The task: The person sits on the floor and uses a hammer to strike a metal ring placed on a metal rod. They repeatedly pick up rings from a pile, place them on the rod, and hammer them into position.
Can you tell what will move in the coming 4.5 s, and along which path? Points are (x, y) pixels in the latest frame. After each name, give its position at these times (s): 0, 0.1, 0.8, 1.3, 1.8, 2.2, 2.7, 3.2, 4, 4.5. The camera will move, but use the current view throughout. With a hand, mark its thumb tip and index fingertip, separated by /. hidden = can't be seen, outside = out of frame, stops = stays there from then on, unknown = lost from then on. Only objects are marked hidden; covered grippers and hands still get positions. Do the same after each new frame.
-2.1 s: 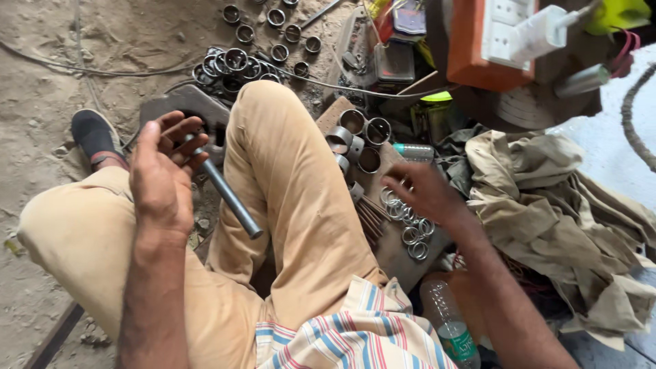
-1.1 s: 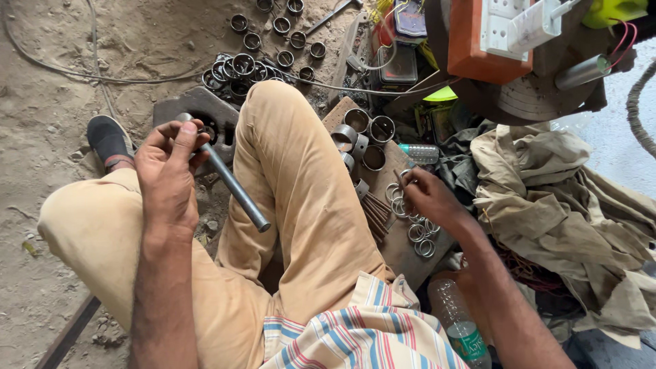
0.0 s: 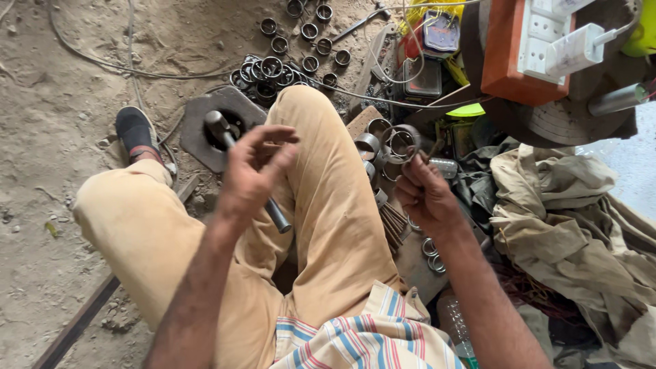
steel ball-peen hammer: (249, 172) (249, 172) (249, 172) (249, 172) (249, 172) (249, 172) (248, 146) (245, 128) (257, 131) (258, 125)
wide metal sleeve with side holes: (402, 142) (380, 149) (277, 142) (236, 125) (229, 120) (235, 111) (205, 117) (215, 121) (215, 121) (214, 101)
thin rusty metal pin: (414, 159) (409, 161) hidden hidden hidden (350, 158) stops
left hand: (293, 150)/(291, 130) (320, 174)/(304, 128) (227, 146)/(280, 121) (182, 127)/(244, 111) (169, 126)/(239, 107) (191, 127)/(216, 94) (213, 110)/(169, 94) (224, 121)/(189, 101) (222, 126)/(183, 108) (225, 107)/(176, 87)
right hand: (418, 158)/(416, 165) (399, 163)/(400, 169) (371, 147)/(357, 158) (339, 172)/(333, 160) (329, 186)/(319, 163) (277, 199)/(270, 177) (266, 179)/(265, 164) (262, 174)/(257, 145) (277, 175)/(269, 152) (274, 168)/(267, 146)

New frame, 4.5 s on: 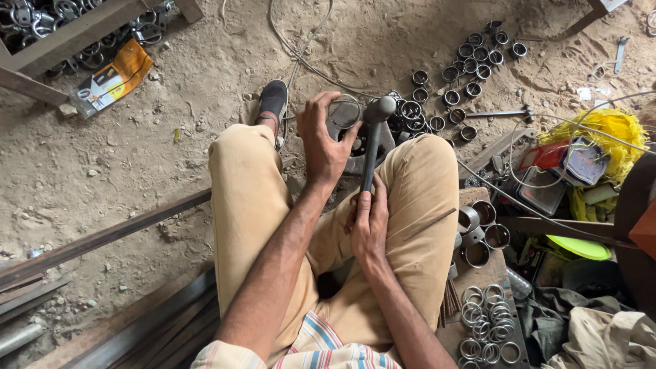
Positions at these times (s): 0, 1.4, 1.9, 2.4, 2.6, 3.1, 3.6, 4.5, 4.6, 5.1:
steel ball-peen hammer: (372, 152) (322, 156) (341, 168) (346, 170) (347, 169) (346, 153) (337, 148) (343, 155) (348, 154) (359, 156)
wide metal sleeve with side holes: (343, 114) (316, 132) (318, 101) (333, 101) (331, 100) (326, 119) (322, 120) (325, 123) (326, 124) (328, 112)
left hand: (359, 125)/(337, 92) (331, 129)/(313, 108) (333, 113)/(307, 83) (354, 115)/(322, 84) (344, 115)/(319, 87) (334, 133)/(320, 104) (333, 132)/(319, 103) (338, 134)/(320, 108) (337, 134)/(320, 109) (343, 121)/(320, 90)
right hand: (365, 192)/(367, 172) (330, 197)/(337, 170) (333, 200)/(348, 174) (345, 205)/(348, 196) (342, 195)/(355, 175) (345, 196)/(359, 167) (341, 194)/(350, 161) (345, 198)/(356, 164) (349, 201)/(359, 166) (355, 196)/(367, 167)

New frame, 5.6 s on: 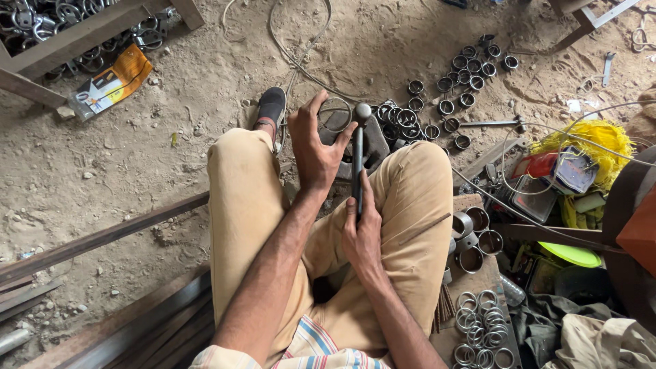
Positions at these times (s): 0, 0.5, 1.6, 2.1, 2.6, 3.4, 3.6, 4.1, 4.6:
steel ball-peen hammer: (358, 161) (356, 158) (337, 184) stops
wide metal sleeve with side holes: (334, 114) (331, 115) (326, 125) (347, 141) (356, 127) (346, 127) (351, 127) (357, 129) (364, 130)
thin rusty metal pin: (428, 228) (428, 228) (428, 228) (395, 172) (383, 145) (373, 146) (376, 149) (381, 147) (384, 146)
left hand: (357, 124)/(322, 91) (346, 120)/(321, 102) (331, 133)/(329, 118) (354, 144)/(350, 135) (355, 125)/(353, 125) (351, 128)/(343, 120) (357, 133)/(345, 115) (359, 133)/(351, 120) (364, 139)/(370, 134)
right hand: (353, 199)/(366, 169) (352, 195)/(366, 166) (396, 232)/(425, 205) (424, 171)/(427, 157) (400, 155)/(397, 145) (388, 163)/(384, 150) (380, 165)/(377, 151) (381, 163)/(384, 146) (385, 164)/(390, 148)

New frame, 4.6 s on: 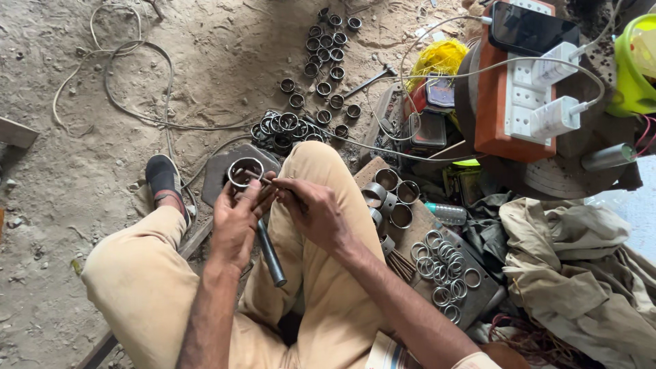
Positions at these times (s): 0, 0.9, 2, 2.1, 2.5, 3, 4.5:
wide metal sleeve with side holes: (246, 173) (230, 171) (225, 165) (228, 166) (229, 170) (226, 172) (224, 174)
thin rusty metal pin: (269, 181) (264, 185) (256, 180) (259, 182) (260, 183) (258, 186) (255, 188)
small thin steel ring: (472, 278) (472, 278) (472, 278) (470, 277) (460, 275) (456, 269) (449, 250)
left hand: (250, 182)/(255, 172) (242, 182)/(221, 161) (237, 175)/(219, 159) (240, 176)/(222, 162) (241, 178)/(224, 163) (238, 182)/(219, 165) (238, 185)/(217, 165)
right hand: (280, 196)/(275, 180) (284, 203)/(277, 186) (476, 278)/(478, 256) (478, 284)/(478, 263) (467, 283)/(469, 271) (455, 270)/(458, 249) (453, 247)/(454, 245)

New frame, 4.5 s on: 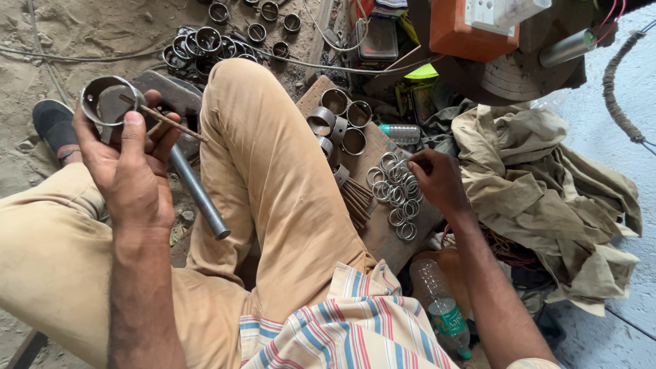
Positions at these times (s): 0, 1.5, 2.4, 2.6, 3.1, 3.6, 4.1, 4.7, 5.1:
wide metal sleeve with side holes: (110, 103) (237, 134) (183, 117) (185, 120) (189, 126) (209, 127) (218, 116) stops
thin rusty metal pin: (162, 118) (254, 169) (206, 133) (207, 133) (203, 134) (221, 132) (219, 117) (212, 111) (216, 114)
small thin steel ring: (406, 167) (211, 146) (164, 122) (166, 125) (170, 129) (193, 131) (200, 116) (196, 111) (201, 113)
left hand: (134, 115)/(97, 90) (250, 165)/(227, 105) (208, 146)/(160, 87) (211, 150)/(162, 89) (214, 155)/(172, 97) (225, 152)/(188, 99) (223, 142)/(192, 82) (199, 99)/(196, 87) (233, 122)/(211, 98)
right hand: (409, 162)/(411, 160) (253, 142)/(241, 131) (231, 159)/(227, 146) (233, 159)/(228, 149) (224, 148)/(218, 150) (240, 145)/(236, 144) (251, 138)/(249, 132) (234, 134)/(237, 132) (237, 134)/(237, 129)

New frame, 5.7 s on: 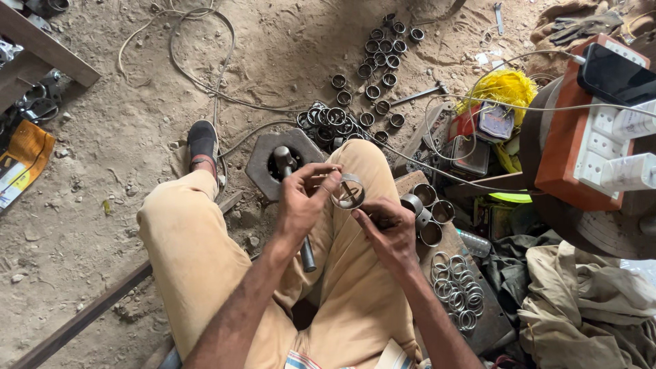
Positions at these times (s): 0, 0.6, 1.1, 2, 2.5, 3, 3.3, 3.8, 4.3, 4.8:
wide metal sleeve with side holes: (347, 192) (365, 173) (396, 7) hidden hidden hidden hidden hidden hidden hidden
thin rusty metal pin: (347, 191) (366, 173) (396, 7) hidden hidden hidden hidden hidden hidden hidden
small thin steel ring: (347, 194) (365, 177) (397, 10) hidden hidden hidden hidden hidden hidden hidden
left hand: (337, 178)/(338, 169) (321, 167)/(324, 162) (303, 136)/(309, 134) (307, 146)/(314, 145) (303, 183)/(310, 182) (308, 182)/(315, 180) (295, 173)/(303, 171) (281, 154)/(288, 153) (279, 144)/(287, 142) (271, 146)/(280, 142)
right hand: (355, 214)/(357, 209) (371, 200)/(370, 193) (393, 34)/(394, 32) (360, 182)/(372, 147) (499, 294)/(497, 279) (426, 318)/(436, 304) (414, 305)/(423, 293) (426, 285)/(429, 283) (403, 283)/(412, 279) (408, 285)/(413, 279)

